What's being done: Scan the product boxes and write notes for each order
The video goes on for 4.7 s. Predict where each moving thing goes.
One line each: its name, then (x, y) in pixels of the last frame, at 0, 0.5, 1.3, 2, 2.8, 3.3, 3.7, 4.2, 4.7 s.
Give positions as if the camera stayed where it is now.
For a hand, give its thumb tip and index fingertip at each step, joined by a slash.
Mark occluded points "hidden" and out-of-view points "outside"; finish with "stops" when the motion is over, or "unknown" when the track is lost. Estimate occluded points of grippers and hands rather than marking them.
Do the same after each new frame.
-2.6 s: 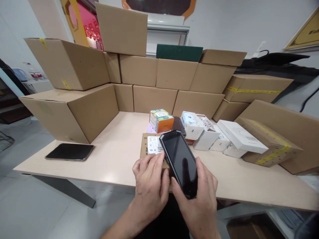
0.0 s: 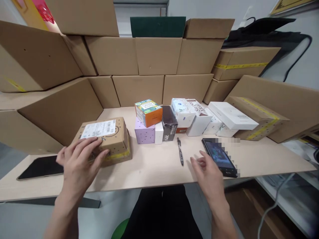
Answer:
small brown cardboard parcel with white label: (103, 140) (110, 119) stops
small orange and teal product box: (149, 112) (149, 112) (149, 167) (149, 155) (152, 159) (157, 161) stops
black and clear pen: (180, 151) (180, 150) (180, 149) (194, 146) (209, 159) (185, 160) (185, 174) (180, 172) (190, 161)
left hand: (105, 151)/(102, 140) (122, 119)/(117, 110) (145, 185)/(136, 156) (139, 156)/(141, 150) (146, 165)/(134, 147) (144, 162)/(144, 153) (154, 182)/(143, 149) (157, 174)/(143, 144) (161, 174)/(147, 151)
right hand: (193, 159)/(201, 151) (183, 157)/(184, 149) (182, 155)/(183, 156) (195, 155)/(194, 152) (204, 157)/(204, 158) (180, 157)/(179, 153) (175, 166)/(176, 158) (169, 163)/(170, 158) (186, 155)/(186, 156)

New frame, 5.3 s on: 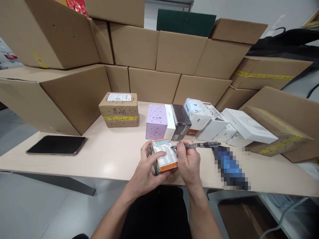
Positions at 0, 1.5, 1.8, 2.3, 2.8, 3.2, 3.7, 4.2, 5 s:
black handheld scanner: (230, 167) (230, 167) (230, 167) (227, 163) (207, 167) (176, 163) (176, 162) (176, 162) (182, 161)
black and clear pen: (195, 145) (188, 147) (186, 149) (188, 153) stops
left hand: (169, 172)/(167, 155) (166, 170)/(160, 145) (166, 169)/(160, 144) (165, 169)/(161, 145) (163, 168)/(161, 150) (160, 169)/(159, 150) stops
right hand: (180, 143)/(177, 147) (186, 153)/(188, 155) (190, 153)/(195, 154) (219, 165)/(238, 162) (201, 176)/(222, 164) (170, 176)/(192, 158) (168, 174)/(190, 157) (169, 174)/(191, 156) (175, 174)/(197, 156)

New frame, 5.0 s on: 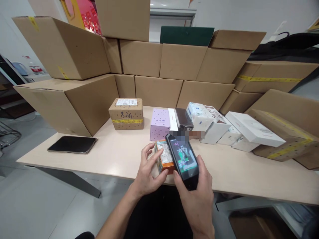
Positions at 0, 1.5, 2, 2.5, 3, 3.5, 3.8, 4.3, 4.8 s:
black handheld scanner: (184, 159) (236, 169) stops
small orange and teal product box: (165, 157) (126, 131) (120, 131) stops
black and clear pen: (190, 153) (190, 153) (190, 153) (190, 153) (190, 153) (190, 153) (190, 153) (189, 150) (198, 163)
purple tea box: (160, 123) (160, 123) (162, 120) (151, 145) (157, 153) (158, 154) (161, 152) (164, 158) (167, 159)
left hand: (165, 169)/(164, 149) (132, 124)/(119, 117) (173, 126)/(165, 119) (136, 145)/(134, 136) (141, 160)/(143, 151) (141, 161)/(143, 151) (146, 163)/(143, 152) (146, 165)/(142, 151) (154, 173)/(151, 153)
right hand: (178, 171)/(199, 156) (209, 164)/(219, 157) (200, 162)/(202, 158) (190, 170)/(188, 164) (171, 170)/(170, 160) (172, 169)/(169, 161) (194, 160)/(189, 158) (192, 155)/(193, 160) (191, 165)/(191, 169)

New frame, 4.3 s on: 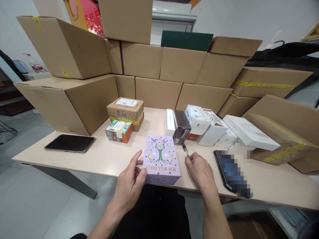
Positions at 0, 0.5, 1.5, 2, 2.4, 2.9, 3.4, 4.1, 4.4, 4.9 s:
black handheld scanner: (232, 173) (232, 173) (232, 173) (232, 173) (232, 173) (232, 173) (232, 173) (232, 173) (232, 173) (229, 167)
black and clear pen: (186, 152) (194, 165) (193, 164) (234, 162) (228, 142) (200, 136) (198, 135) (218, 138) (194, 143) (192, 145)
purple tea box: (161, 159) (164, 160) (160, 156) (172, 162) (176, 159) (176, 159) (176, 159) (177, 159) (174, 158) (174, 157)
left hand: (143, 166)/(140, 151) (151, 173)/(148, 154) (165, 178)/(153, 163) (174, 188)/(190, 183) (181, 187)/(185, 174) (168, 174)/(175, 171) (168, 173)/(175, 170) (168, 173)/(175, 170) (168, 173)/(174, 170) (166, 169)/(173, 166)
right hand: (189, 157)/(190, 162) (188, 167)/(188, 171) (185, 168)/(181, 171) (217, 167)/(212, 166) (205, 145)/(204, 147) (187, 141)/(185, 147) (185, 141)/(184, 148) (206, 147)/(204, 151) (188, 155)/(194, 160) (211, 158)/(222, 160)

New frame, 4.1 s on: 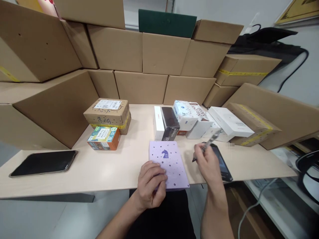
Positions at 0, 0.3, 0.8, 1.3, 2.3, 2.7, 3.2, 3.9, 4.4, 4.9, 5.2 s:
black handheld scanner: (221, 163) (221, 163) (215, 158) (213, 159) (174, 170) (172, 170) (173, 171) (173, 171) (200, 165) (209, 163) (209, 162)
black and clear pen: (206, 145) (183, 146) (180, 150) stops
purple tea box: (168, 164) (166, 164) (167, 162) (166, 164) (156, 167) (155, 166) (155, 166) (155, 165) (166, 165) (164, 164) (154, 167)
left hand: (161, 182)/(167, 178) (161, 183)/(167, 179) (159, 178)/(166, 175) (159, 178)/(166, 175) (160, 180)/(158, 165) (159, 180)/(157, 164) (159, 178)/(158, 163) (159, 177)/(158, 162) (159, 180)/(163, 168) (180, 184)/(175, 168) (162, 187)/(162, 173)
right hand: (194, 146)/(193, 149) (179, 153)/(184, 157) (199, 155)/(208, 154) (207, 163)/(224, 158) (170, 184)/(190, 166) (168, 185)/(187, 168) (168, 185)/(188, 167) (168, 184)/(189, 166) (192, 177)/(217, 161) (204, 167)/(221, 161) (204, 167)/(218, 161)

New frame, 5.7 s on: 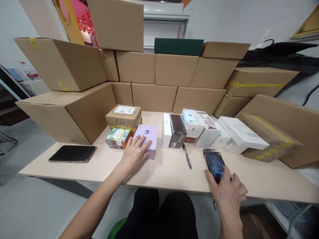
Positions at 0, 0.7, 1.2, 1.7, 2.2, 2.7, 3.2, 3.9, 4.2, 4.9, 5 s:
purple tea box: (146, 140) (147, 127) stops
flat white power bank box: (167, 129) (169, 124) (159, 146) (160, 164) (163, 161) (163, 160) (166, 162) (165, 163) (165, 163) stops
left hand: (149, 152)/(151, 142) (172, 142)/(170, 130) (146, 153)/(147, 147) (140, 153)/(140, 152) (138, 155)/(140, 159) (140, 159)/(140, 150) (138, 168)/(139, 157) (141, 177)/(146, 174) (149, 177)/(153, 173) (170, 181)/(172, 172) (170, 181)/(172, 172)
right hand: (209, 170)/(224, 167) (193, 170)/(193, 167) (193, 171)/(193, 168) (178, 174)/(178, 165) (180, 171)/(182, 164) (183, 173)/(187, 165) (193, 179)/(193, 166) (192, 158)/(193, 160) (189, 158)/(194, 165) (178, 154)/(176, 155) (176, 155)/(175, 156)

